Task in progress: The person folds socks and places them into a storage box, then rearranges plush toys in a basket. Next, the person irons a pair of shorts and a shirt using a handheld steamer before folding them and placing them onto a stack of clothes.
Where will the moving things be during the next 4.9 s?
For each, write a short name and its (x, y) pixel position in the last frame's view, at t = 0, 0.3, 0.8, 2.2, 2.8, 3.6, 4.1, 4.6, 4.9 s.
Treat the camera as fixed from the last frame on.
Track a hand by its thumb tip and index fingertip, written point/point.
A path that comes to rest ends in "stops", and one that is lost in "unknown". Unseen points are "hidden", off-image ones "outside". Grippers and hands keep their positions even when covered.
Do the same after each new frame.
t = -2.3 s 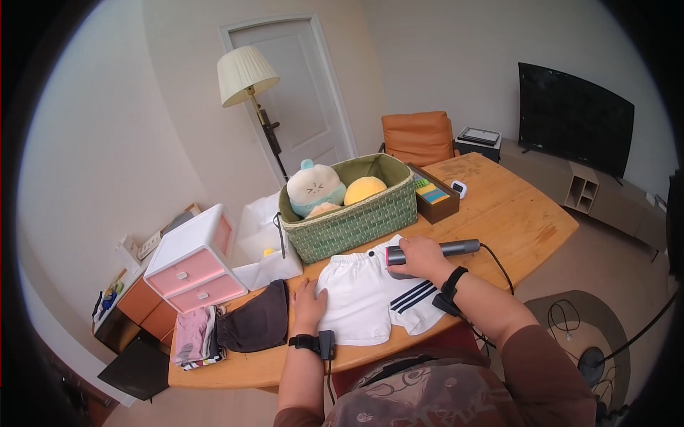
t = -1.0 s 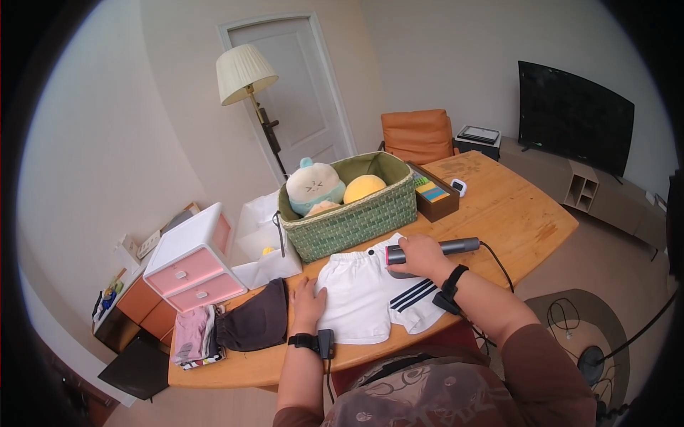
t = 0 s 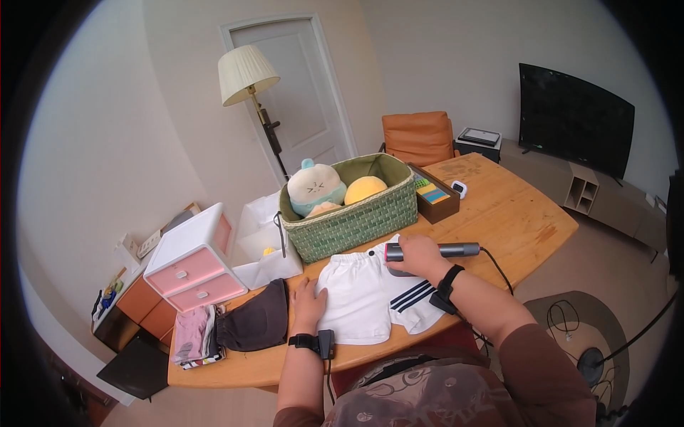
gray and pink handheld steamer: (425, 253) (428, 259) (424, 255) (420, 252) (417, 252) (413, 253) (411, 252) (412, 244) (407, 256)
right hand: (389, 265)/(404, 247) (392, 280)/(407, 258) (387, 272)/(403, 252) (384, 267)/(399, 249) (382, 265)/(397, 248) (385, 267)/(392, 243) (384, 273)/(389, 247) (392, 270)/(393, 243) (388, 283)/(388, 257)

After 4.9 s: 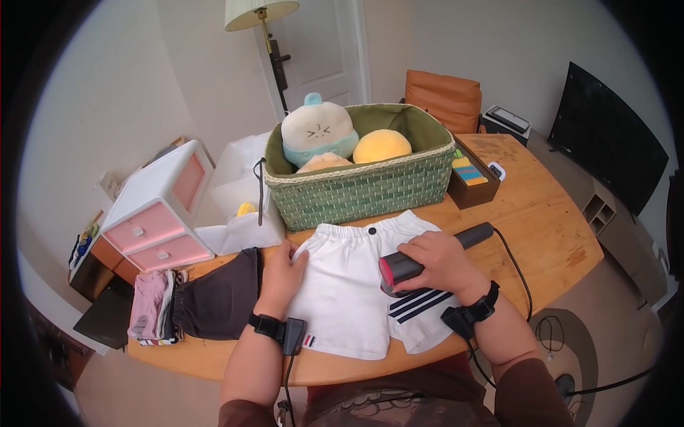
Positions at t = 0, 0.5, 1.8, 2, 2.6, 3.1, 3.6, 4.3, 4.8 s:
left hand: (306, 253)/(296, 252) (312, 262)/(301, 259) stops
right hand: (397, 287)/(405, 251) (396, 269)/(414, 237) (395, 263)/(414, 246) (395, 255)/(417, 241) (395, 254)/(416, 243) (400, 277)/(415, 256) (397, 259)/(418, 243) stops

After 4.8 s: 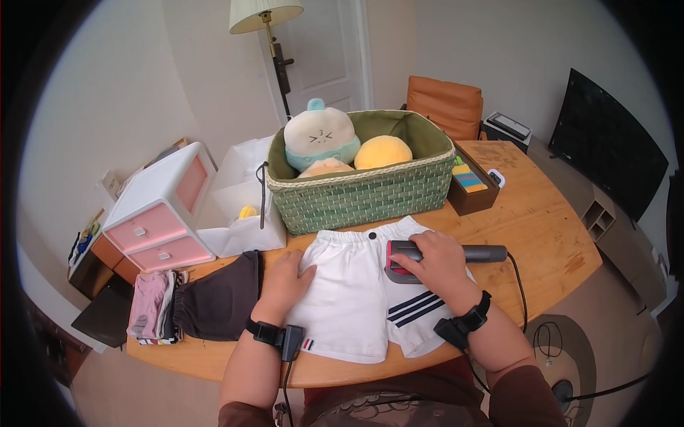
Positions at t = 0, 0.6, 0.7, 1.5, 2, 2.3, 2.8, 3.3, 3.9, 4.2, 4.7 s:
gray and pink handheld steamer: (436, 255) (434, 257) (437, 255) (437, 255) (435, 259) (435, 257) (435, 259) (435, 258) (437, 256) (436, 257) (477, 242)
right hand: (394, 262)/(415, 248) (394, 272)/(412, 255) (394, 264)/(413, 249) (395, 261)/(415, 248) (395, 276)/(412, 259) (394, 264)/(412, 250) (396, 276)/(413, 258) (395, 269)/(414, 254) (395, 263)/(416, 250) (399, 285)/(412, 253) (440, 249)/(460, 219)

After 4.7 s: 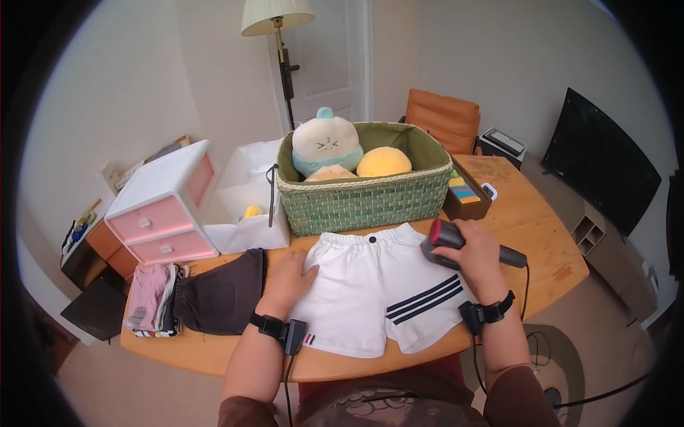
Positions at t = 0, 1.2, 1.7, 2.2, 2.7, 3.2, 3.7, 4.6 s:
gray and pink handheld steamer: (470, 248) (508, 243) stops
white shorts with navy stripes: (381, 289) (381, 289) (380, 293) (384, 290) (353, 303) (364, 303) (360, 304) (360, 294)
left hand: (316, 268)/(306, 261) (315, 268)/(306, 258) (315, 267)/(306, 257) (334, 273)/(339, 266) (325, 256)/(336, 265) (334, 263)/(339, 271) (334, 263)/(340, 272) (331, 266)/(327, 267)
right hand: (436, 253)/(455, 226) (458, 261)/(469, 249) (458, 269)/(463, 271) (451, 224)/(443, 224) (358, 330)/(348, 322) (385, 265)/(395, 264) (381, 279)/(392, 272) (381, 275)/(395, 275)

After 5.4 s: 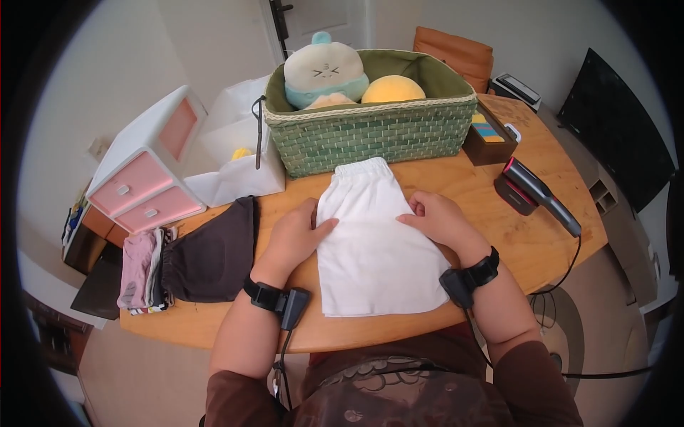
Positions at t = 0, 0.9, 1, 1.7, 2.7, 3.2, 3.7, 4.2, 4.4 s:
left hand: (336, 223)/(318, 213) (335, 224)/(316, 220) (335, 224)/(316, 220) (335, 219)/(318, 220) (325, 206)/(328, 200) (323, 199)/(322, 203) (327, 208)/(317, 205) (360, 240)/(357, 203) (362, 243)/(359, 204)

